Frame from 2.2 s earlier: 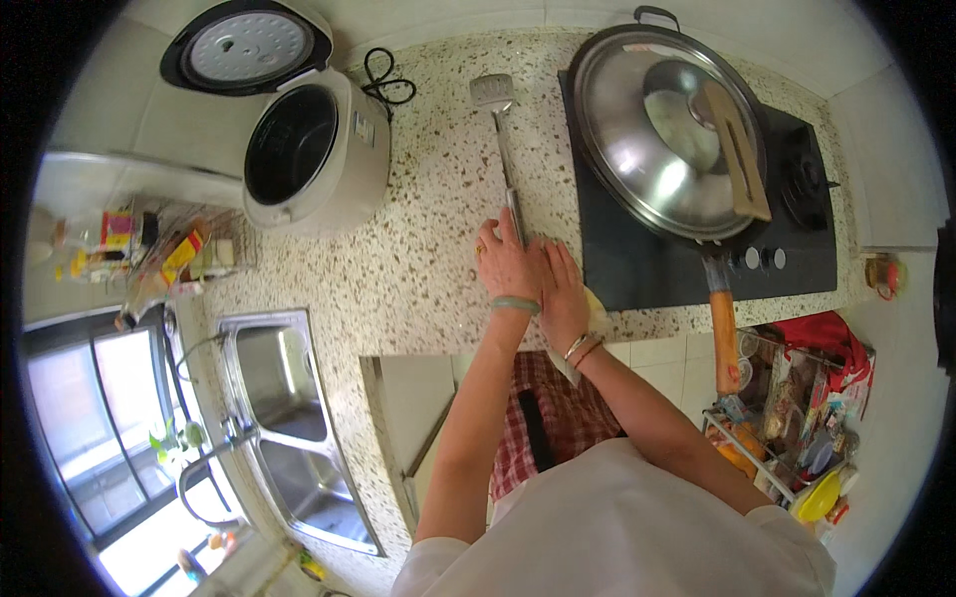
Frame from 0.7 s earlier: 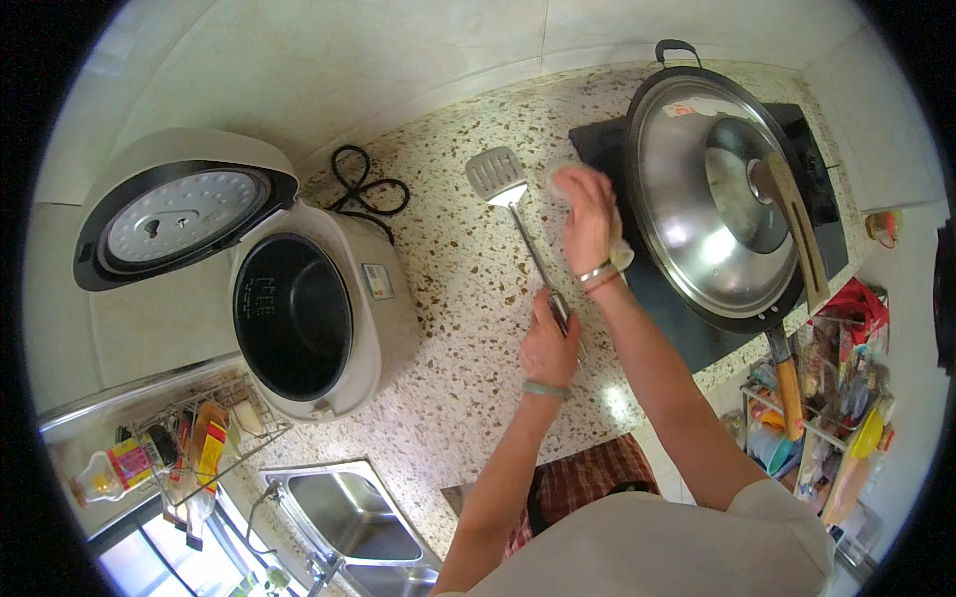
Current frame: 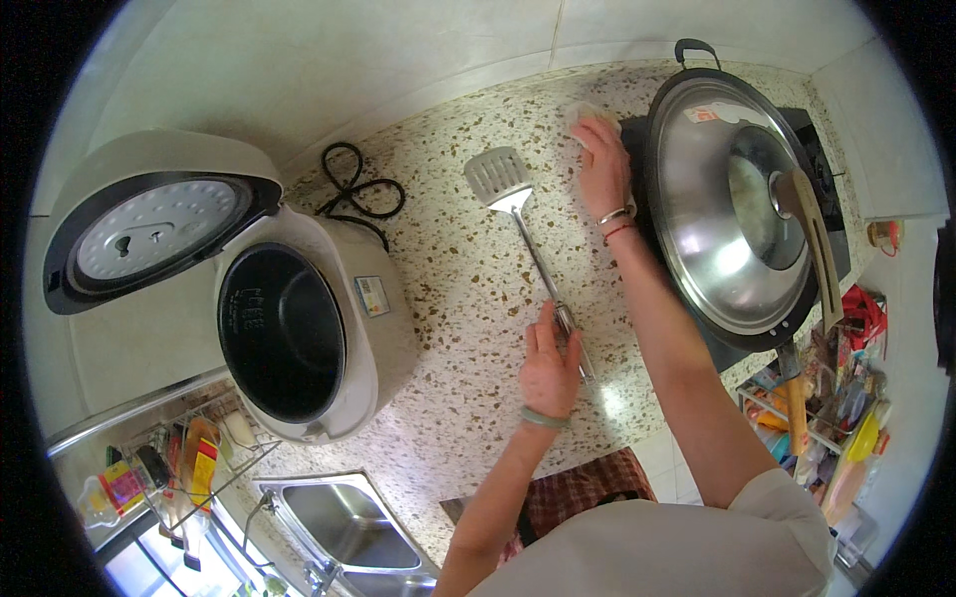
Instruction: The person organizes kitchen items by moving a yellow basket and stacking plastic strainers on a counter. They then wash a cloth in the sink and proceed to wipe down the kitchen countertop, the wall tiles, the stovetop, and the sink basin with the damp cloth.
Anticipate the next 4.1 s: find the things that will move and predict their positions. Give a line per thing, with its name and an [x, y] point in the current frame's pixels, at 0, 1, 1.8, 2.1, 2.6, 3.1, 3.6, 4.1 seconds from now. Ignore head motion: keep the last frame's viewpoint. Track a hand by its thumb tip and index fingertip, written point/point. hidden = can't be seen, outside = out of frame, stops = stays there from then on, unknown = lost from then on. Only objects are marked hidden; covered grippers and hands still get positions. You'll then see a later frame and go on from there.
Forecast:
pale yellow cleaning cloth: [590, 122] [609, 345] [681, 339] [671, 339] [619, 407] [614, 372] [567, 288] [444, 154]
slotted metal spatula: [530, 248] [560, 277] [599, 272] stops
left hand: [574, 334]/[547, 302] [581, 343]/[563, 298] [595, 349]/[584, 323] [593, 386]/[592, 367] [558, 459]/[569, 456] [556, 438]/[570, 426] [546, 408]/[560, 397] [522, 409]/[530, 398]
right hand: [583, 151]/[575, 133] [617, 378]/[605, 368] [697, 334]/[704, 309] [666, 358]/[670, 340] [622, 422]/[622, 405] [617, 392]/[617, 370] [573, 318]/[574, 286] [456, 172]/[446, 155]

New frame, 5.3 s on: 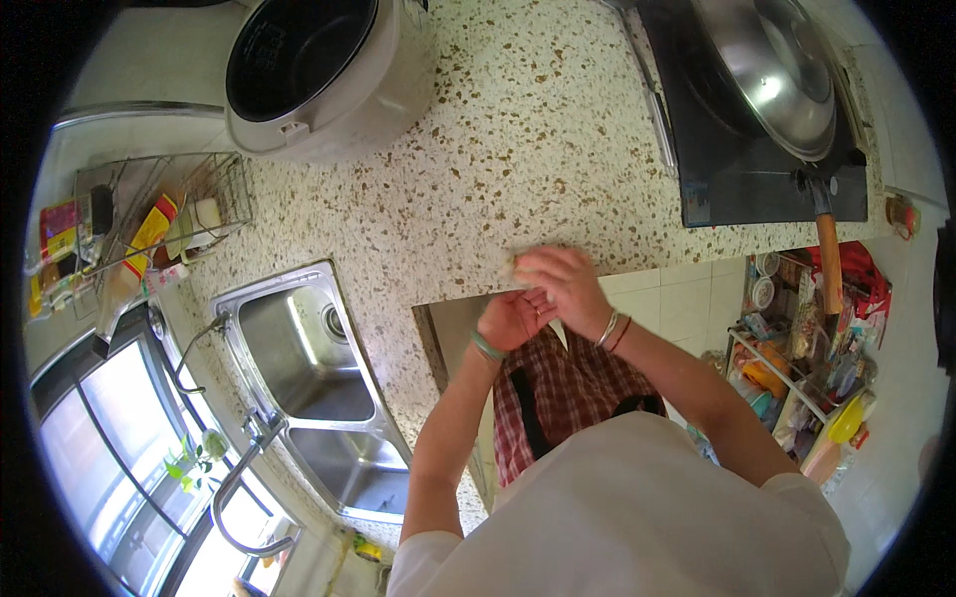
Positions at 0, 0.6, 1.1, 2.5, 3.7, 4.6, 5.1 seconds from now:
pale yellow cleaning cloth: [526, 269] [615, 202] [493, 273] [490, 168] [329, 275] [234, 282] [230, 334]
left hand: [516, 277]/[548, 275] [524, 281]/[555, 280] [477, 291]/[508, 287] [474, 302]/[503, 296] [348, 345]/[358, 312] [359, 432]/[355, 428] [343, 427]/[344, 421]
right hand: [540, 283]/[521, 275] [615, 230]/[611, 210] [522, 275]/[502, 263] [497, 221]/[485, 200] [343, 269]/[329, 275] [239, 278]/[235, 286] [251, 343]/[239, 339]

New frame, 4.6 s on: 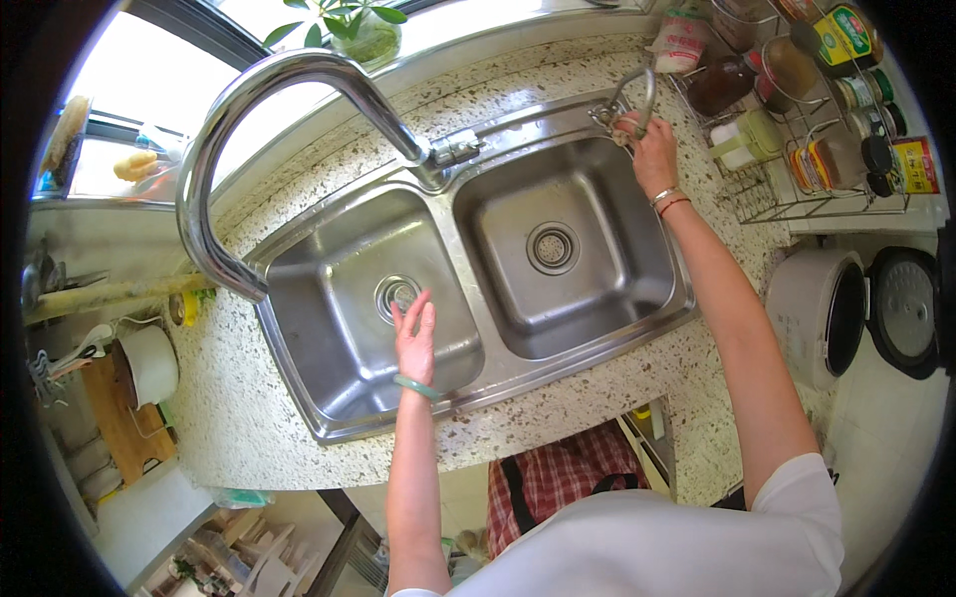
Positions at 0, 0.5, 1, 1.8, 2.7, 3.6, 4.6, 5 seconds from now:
pale yellow cleaning cloth: [627, 128] [565, 110] [473, 170] [446, 194] [526, 210] [582, 221] [454, 277] [580, 303]
left hand: [433, 309]/[420, 291] [438, 287]/[428, 274] [437, 282]/[426, 268] [433, 275]/[418, 260] [479, 288]/[448, 264] [480, 288]/[443, 251] [365, 302]/[349, 287] [486, 295]/[479, 272]
right hand: [632, 138]/[621, 128] [550, 141]/[556, 122] [458, 190]/[453, 176] [462, 211]/[453, 197] [543, 232]/[522, 217] [596, 239]/[585, 229] [471, 272]/[455, 259] [583, 302]/[574, 298]

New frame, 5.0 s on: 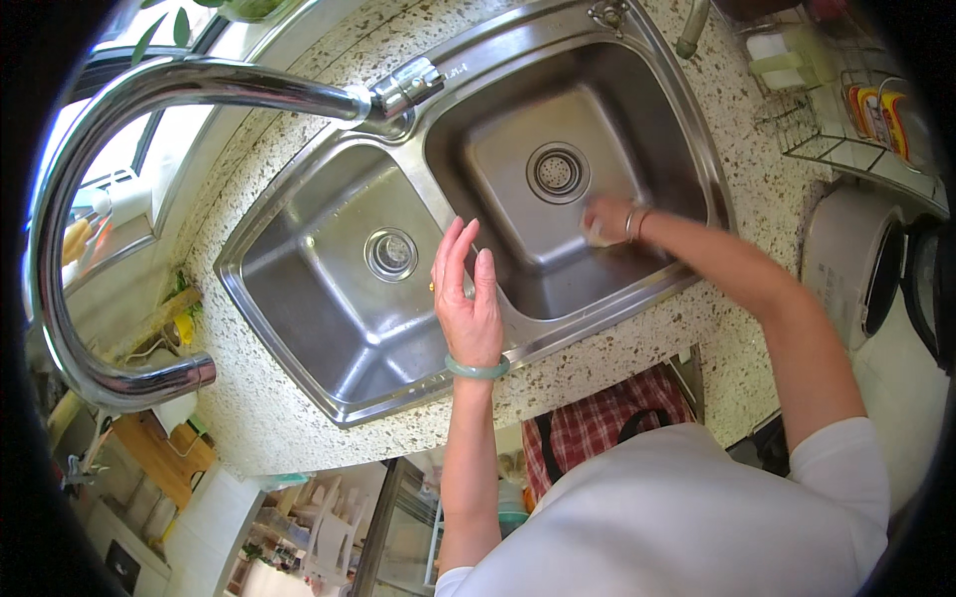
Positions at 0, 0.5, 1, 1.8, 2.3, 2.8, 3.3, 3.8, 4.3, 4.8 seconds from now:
pale yellow cleaning cloth: [596, 227] [489, 367] [596, 99] [441, 248] [607, 154] [573, 275] [692, 233] [473, 341] [314, 389] [350, 401]
left hand: [486, 257]/[474, 227] [446, 286]/[434, 258] [463, 286]/[433, 258] [420, 261]/[398, 235] [480, 277]/[448, 246] [499, 298]/[481, 269] [567, 320]/[547, 291] [447, 369]/[433, 341] [315, 393]/[305, 372] [326, 403]/[323, 398]
right hand: [599, 227]/[589, 222] [500, 369]/[490, 358] [599, 109]/[595, 85] [473, 240]/[444, 217] [615, 165]/[612, 157] [589, 258]/[580, 255] [715, 235]/[708, 237] [462, 369]/[460, 364] [319, 411]/[306, 371] [377, 390]/[379, 373]

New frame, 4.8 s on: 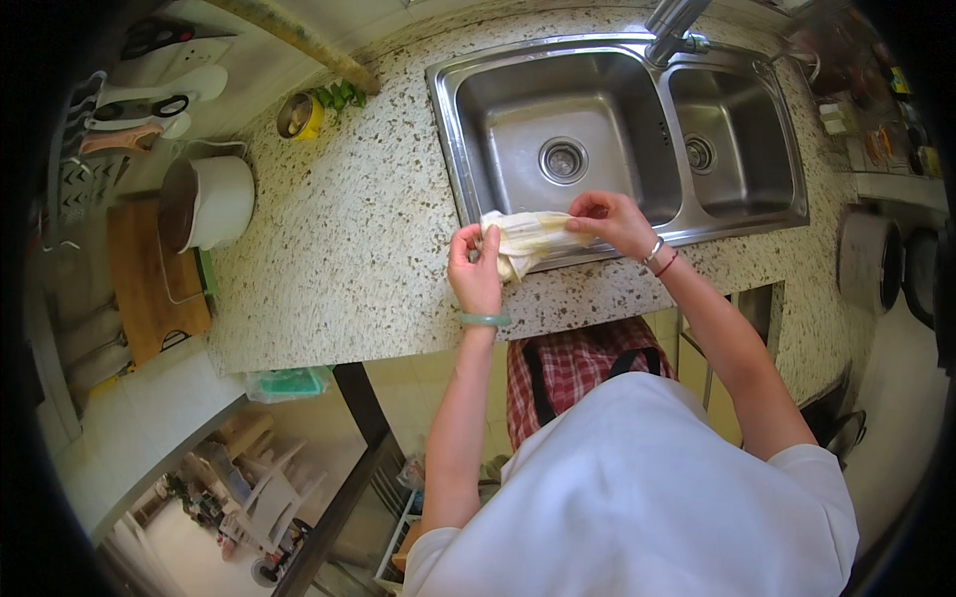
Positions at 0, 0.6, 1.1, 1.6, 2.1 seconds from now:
pale yellow cleaning cloth: [526, 239] [488, 260] [494, 169] [533, 203] [453, 260]
left hand: [496, 232]/[488, 231] [484, 276]/[475, 258] [518, 209]/[510, 197] [510, 217]/[488, 198] [493, 264]/[462, 242]
right hand: [571, 229]/[572, 218] [506, 268]/[504, 263] [536, 167]/[539, 167] [563, 165]/[555, 175] [492, 282]/[485, 255]

